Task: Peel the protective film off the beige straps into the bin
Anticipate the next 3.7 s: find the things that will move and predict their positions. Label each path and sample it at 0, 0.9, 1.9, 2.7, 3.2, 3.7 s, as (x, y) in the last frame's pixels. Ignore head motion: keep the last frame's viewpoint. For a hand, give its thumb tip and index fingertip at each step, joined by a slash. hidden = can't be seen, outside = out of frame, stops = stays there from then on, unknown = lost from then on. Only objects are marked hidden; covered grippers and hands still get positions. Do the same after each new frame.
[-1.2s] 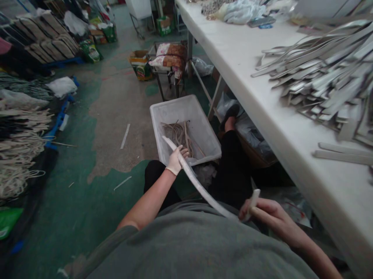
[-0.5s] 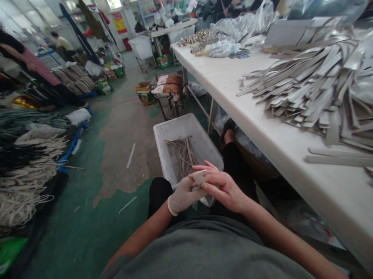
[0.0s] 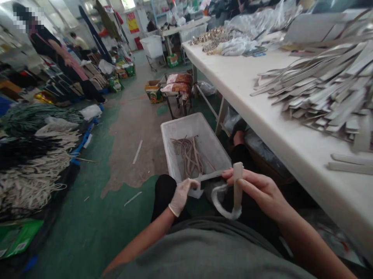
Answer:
clear plastic film strip: (209, 176) (184, 172) (190, 161) (185, 161) (203, 164) (206, 166)
left hand: (190, 181)/(199, 186) (161, 158)/(178, 164) (165, 131)/(175, 134) (164, 153)/(164, 155) (213, 182)/(208, 179) (214, 185)/(206, 186)
right hand: (237, 181)/(227, 184) (190, 178)/(186, 176) (198, 179)/(191, 189) (206, 162)/(199, 162) (202, 166)/(195, 167) (202, 163)/(200, 162)

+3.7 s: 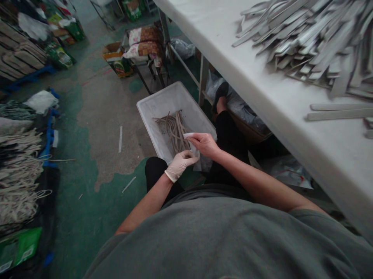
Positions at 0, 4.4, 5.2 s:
clear plastic film strip: (191, 141) (176, 164) (169, 153)
left hand: (200, 159)/(193, 161) (170, 162)/(169, 161) (173, 153)/(172, 153)
right hand: (186, 139)/(184, 138) outside/(344, 190) (191, 166)/(193, 166)

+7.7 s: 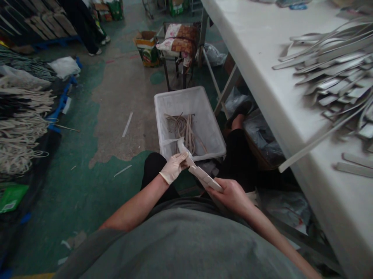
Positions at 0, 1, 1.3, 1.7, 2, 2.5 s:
clear plastic film strip: (178, 143) (189, 160) (188, 157) (191, 168) (194, 177) (195, 201)
bunch of beige straps: (211, 182) (207, 171) (215, 161) (202, 169) (211, 161) (227, 147)
beige strap: (189, 159) (204, 181) (194, 167) (194, 173) (194, 177) (195, 201)
left hand: (190, 153)/(187, 157) (197, 163)/(194, 166) (196, 162)/(195, 166) (194, 162)/(202, 165) (173, 132)/(180, 134) (195, 167)/(198, 167)
right hand: (207, 185)/(214, 192) (205, 178)/(207, 183) (211, 167)/(207, 165) (204, 173)/(196, 170) unknown

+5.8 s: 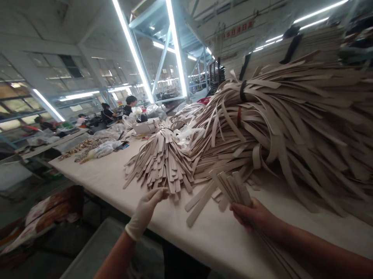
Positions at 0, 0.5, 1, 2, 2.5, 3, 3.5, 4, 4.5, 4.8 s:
bunch of beige straps: (245, 206) (239, 200) (240, 199) outside outside outside outside outside outside outside
clear plastic film strip: hidden (190, 141) (190, 156) outside outside outside outside outside outside outside
left hand: (164, 190)/(167, 190) (201, 142)/(200, 139) (189, 150)/(186, 154) outside outside outside outside outside outside outside
right hand: (229, 202)/(231, 213) (229, 203)/(237, 222) (230, 203)/(239, 221) outside unknown

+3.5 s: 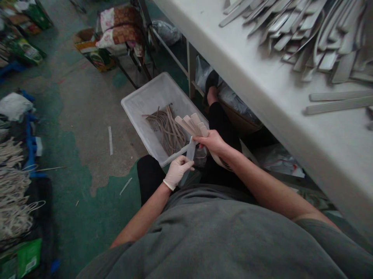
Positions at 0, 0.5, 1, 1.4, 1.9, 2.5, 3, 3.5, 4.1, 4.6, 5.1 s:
bunch of beige straps: (200, 132) (201, 129) (219, 141) (216, 156) (217, 156) (217, 156) (217, 154) (210, 155) (202, 155) (193, 150) (193, 148)
clear plastic film strip: (191, 152) (195, 158) (179, 148) (176, 148) (180, 147) (182, 151) (184, 153) (174, 149) (151, 148) (157, 145) (175, 150)
beige strap: hidden hidden (199, 145) (197, 163) (199, 163) (198, 162) (199, 159) (189, 156) (181, 156) (177, 150) (182, 152)
left hand: (194, 162)/(189, 165) (201, 178)/(198, 182) (182, 153)/(180, 155) (179, 148)/(178, 147) (178, 149)/(180, 148) (178, 147)/(179, 150) (181, 148)/(180, 150) (185, 153)/(184, 156) (178, 154)/(176, 155) (184, 153)/(182, 154) (186, 152)/(184, 153)
right hand: (193, 139)/(196, 140) (193, 136)/(197, 138) (209, 147)/(212, 154) (210, 165)/(215, 169) (211, 164)/(214, 169) (212, 164)/(214, 168) (213, 162)/(216, 166) unknown

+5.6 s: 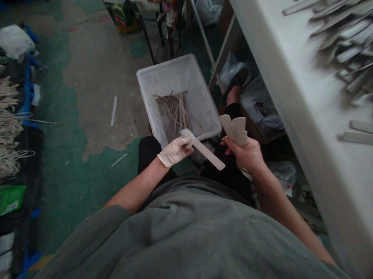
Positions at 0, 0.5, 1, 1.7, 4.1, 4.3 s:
bunch of beige straps: (237, 134) (218, 158) (259, 180) (238, 126) outside outside
clear plastic film strip: (186, 135) (200, 141) (205, 169) (209, 174) hidden hidden
beige strap: (201, 148) (203, 158) (205, 169) (209, 174) hidden hidden
left hand: (193, 138)/(191, 140) (208, 149)/(209, 147) (172, 122)/(179, 120) (215, 152)/(217, 144) unknown
right hand: (221, 141)/(221, 144) (215, 155)/(209, 155) (243, 189)/(241, 194) (224, 131)/(215, 130) outside outside

